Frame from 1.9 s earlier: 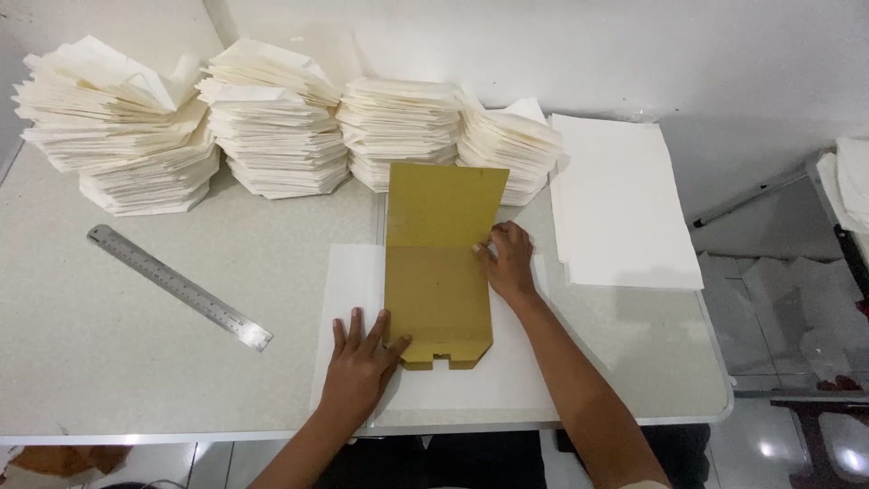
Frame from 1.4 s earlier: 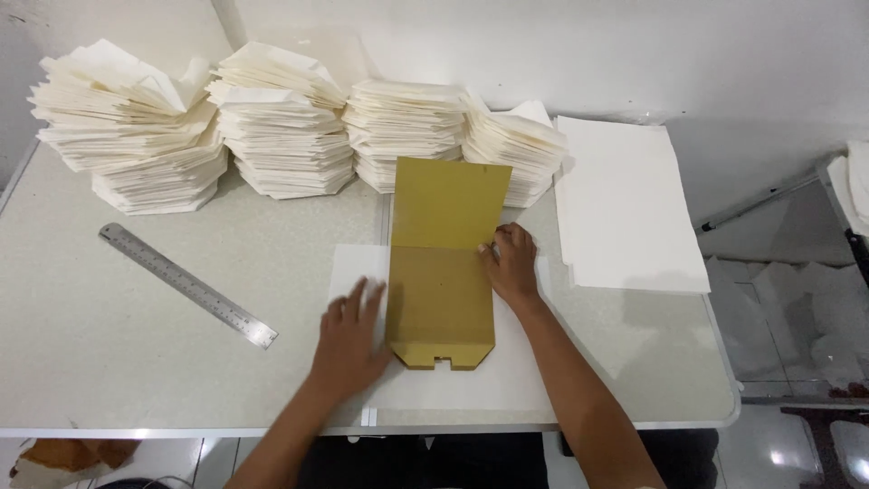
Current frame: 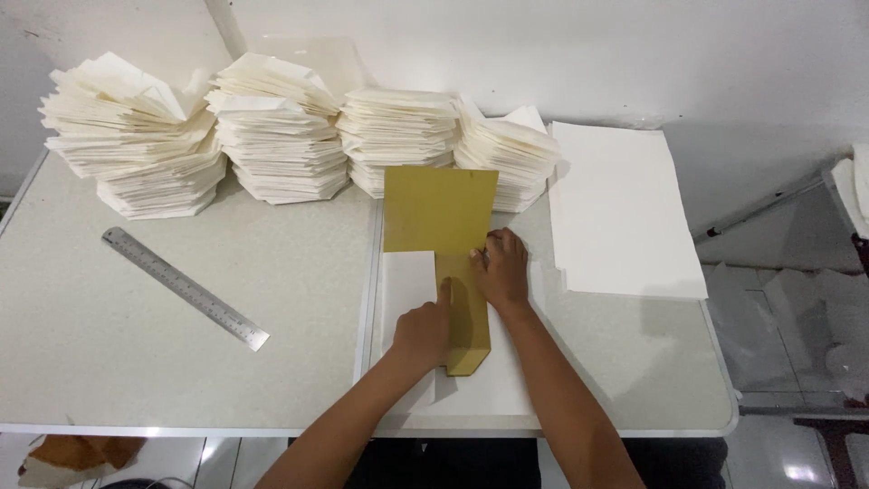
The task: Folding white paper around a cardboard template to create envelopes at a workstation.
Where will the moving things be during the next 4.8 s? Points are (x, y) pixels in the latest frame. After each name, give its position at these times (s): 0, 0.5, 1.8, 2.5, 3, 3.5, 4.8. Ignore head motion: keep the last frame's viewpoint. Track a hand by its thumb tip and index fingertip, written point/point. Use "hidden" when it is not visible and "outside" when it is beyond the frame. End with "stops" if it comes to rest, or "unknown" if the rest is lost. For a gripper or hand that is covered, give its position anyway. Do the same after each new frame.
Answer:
white paper sheet: (448, 383) (443, 384) (430, 381) (430, 382) (422, 359) (422, 360) (425, 348)
left hand: (438, 340)/(446, 286) (438, 349)/(448, 294) (430, 343)/(442, 301) (429, 342)/(442, 302) (433, 330)/(404, 266) (440, 331)/(421, 277) (410, 393)/(424, 321)
right hand: (475, 249)/(483, 252) (472, 262)/(481, 243) (448, 373)/(458, 311) (445, 373)/(456, 316) (446, 373)/(457, 317) (444, 378)/(456, 318) (432, 318)/(468, 293)

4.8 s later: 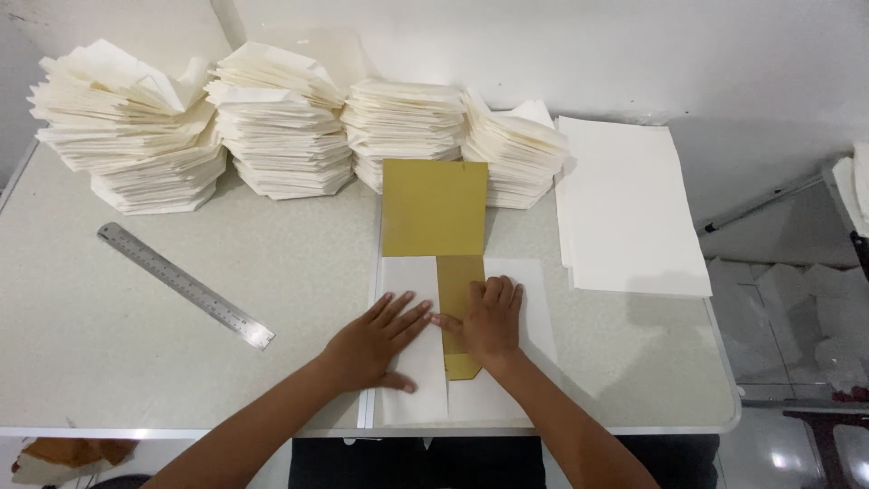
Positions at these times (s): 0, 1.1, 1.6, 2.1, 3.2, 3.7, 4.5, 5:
mustard-yellow cardboard template: (443, 253) (445, 250) (450, 252) (452, 251) (451, 253) (451, 253) (453, 224) (453, 224)
white paper sheet: (432, 346) (438, 345) (439, 347) (439, 348) (451, 348) (454, 348) (453, 349) (453, 341)
left hand: (419, 393)/(432, 319) (445, 310)/(434, 279) (448, 312)/(438, 279) (447, 313)/(438, 281) (454, 309)/(444, 274) (455, 309)/(445, 274) (444, 314)/(443, 270) (460, 315)/(443, 276)
right hand: (439, 316)/(474, 291) (482, 307)/(517, 273) (498, 330)/(494, 297) (496, 333)/(489, 305) (509, 336)/(561, 295) (546, 294)/(550, 304) (445, 310)/(448, 331) (481, 335)/(481, 351)

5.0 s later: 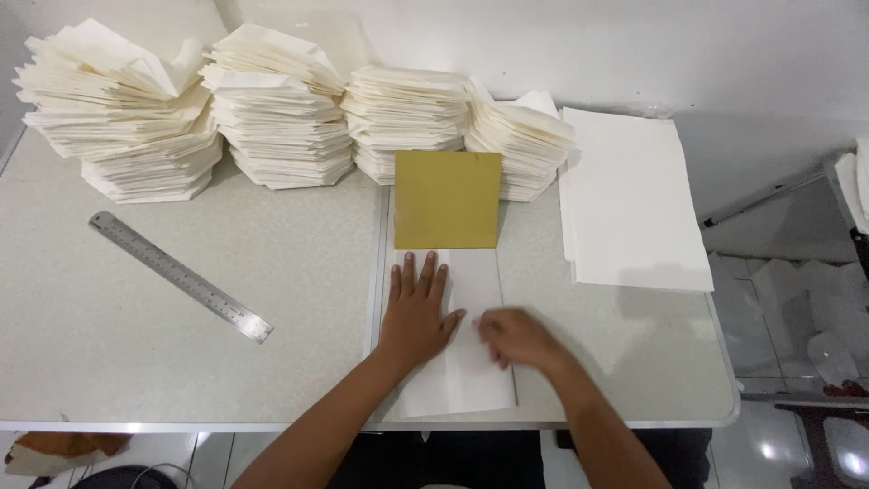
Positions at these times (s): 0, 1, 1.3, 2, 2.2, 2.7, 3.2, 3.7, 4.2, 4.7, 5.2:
mustard-yellow cardboard template: (447, 220) (447, 220) (447, 220) (447, 220) (447, 220) (447, 220) (447, 220) (447, 220) (462, 202) (461, 257) (457, 262)
white paper sheet: (455, 336) (455, 334) (455, 326) (459, 320) (459, 317) (459, 316) (456, 316) (459, 315) (457, 314) (459, 347) (461, 355)
left hand: (462, 309)/(444, 269) (455, 305)/(448, 266) (459, 296)/(454, 261) (458, 344)/(451, 301) (451, 362)/(450, 318) (447, 372)/(446, 327) (444, 313)/(426, 274) (443, 312)/(426, 273) (418, 223)/(408, 192) (414, 253)/(423, 247) (412, 265)/(424, 250)
right hand: (483, 329)/(482, 346) (494, 407)/(522, 308) (488, 374)/(503, 299) (464, 276)/(460, 247) (465, 276)/(460, 248) (465, 276)/(460, 248) (465, 277)/(461, 248) (466, 276)/(461, 248) (465, 273)/(461, 246) (494, 300)/(499, 266) (519, 302)/(509, 274)

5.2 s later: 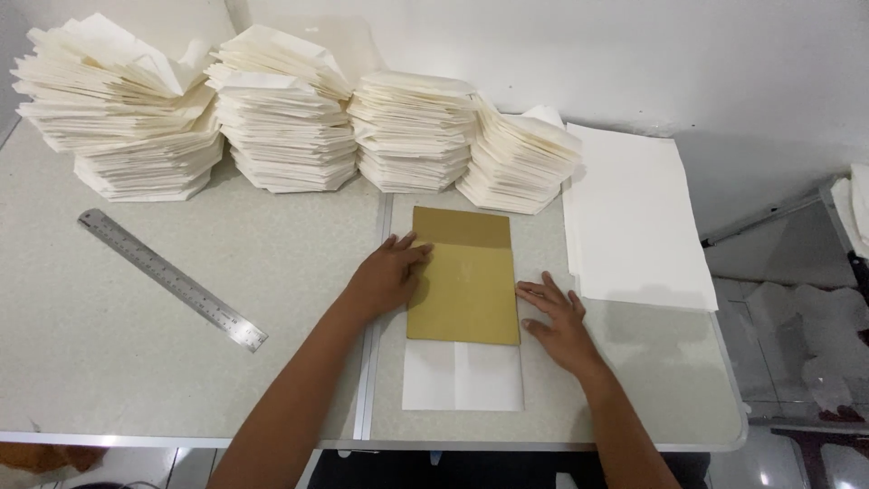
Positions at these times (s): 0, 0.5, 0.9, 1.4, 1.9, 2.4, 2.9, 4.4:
mustard-yellow cardboard template: (463, 274) (461, 271) (455, 265) (459, 268) (455, 257) stops
white paper sheet: (463, 372) (467, 369) (459, 363) (461, 363) (461, 362) (462, 358) (444, 337) (456, 338)
left hand: (416, 276)/(428, 261) (433, 295)/(423, 242) (429, 289)/(419, 243) (447, 294)/(431, 244) (451, 294)/(431, 243) (451, 294)/(430, 242) (450, 295)/(450, 265) (465, 287)/(453, 298)
right hand: (524, 318)/(515, 289) (472, 295)/(487, 249) (471, 316)/(475, 285) (434, 449)/(440, 412) (426, 445)/(438, 400) (416, 432)/(445, 384) (409, 400)/(458, 335) (471, 294)/(463, 280)

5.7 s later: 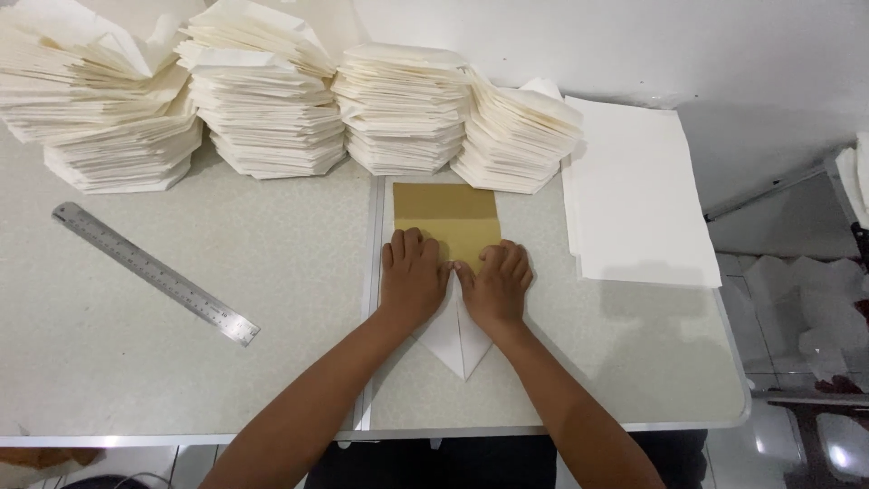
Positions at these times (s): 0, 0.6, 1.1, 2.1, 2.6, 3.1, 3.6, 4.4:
white paper sheet: (458, 321) (459, 320) (458, 319) (453, 316) (453, 319) (456, 323) (455, 320) (441, 312)
left hand: (448, 265)/(431, 264) (450, 261)/(431, 258) (451, 260)/(431, 259) (437, 261)/(425, 248) (447, 263)/(424, 245) (445, 264)/(423, 245) (446, 260)/(425, 240) (422, 286)/(412, 283)
right hand: (461, 263)/(481, 260) (500, 300)/(511, 291) (462, 374)/(483, 303) (393, 327)/(436, 251) (431, 370)/(472, 274) (447, 314)/(476, 271) (456, 304)/(477, 289) (454, 290)/(466, 288)

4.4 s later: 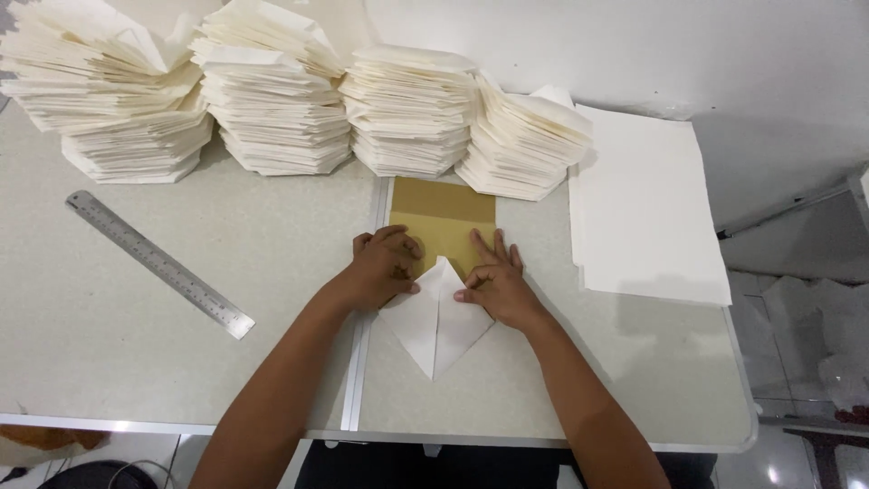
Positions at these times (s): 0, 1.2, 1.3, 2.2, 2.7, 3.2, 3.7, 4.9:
white paper sheet: (437, 316) (429, 330) (429, 332) (433, 330) (433, 329) (434, 330) (432, 325) (428, 327)
left hand: (419, 289)/(409, 285) (429, 301)/(416, 299) (432, 299)/(416, 298) (437, 326)/(420, 254) (439, 324)/(416, 253) (441, 322)/(429, 291) (441, 304)/(431, 296) (407, 320)/(428, 297)
right hand: (451, 295)/(464, 294) (428, 321)/(449, 318) (423, 325)/(445, 322) (431, 298)/(461, 261) (431, 293)/(461, 258) (455, 301)/(463, 292) (450, 302)/(451, 289) (438, 343)/(421, 324)

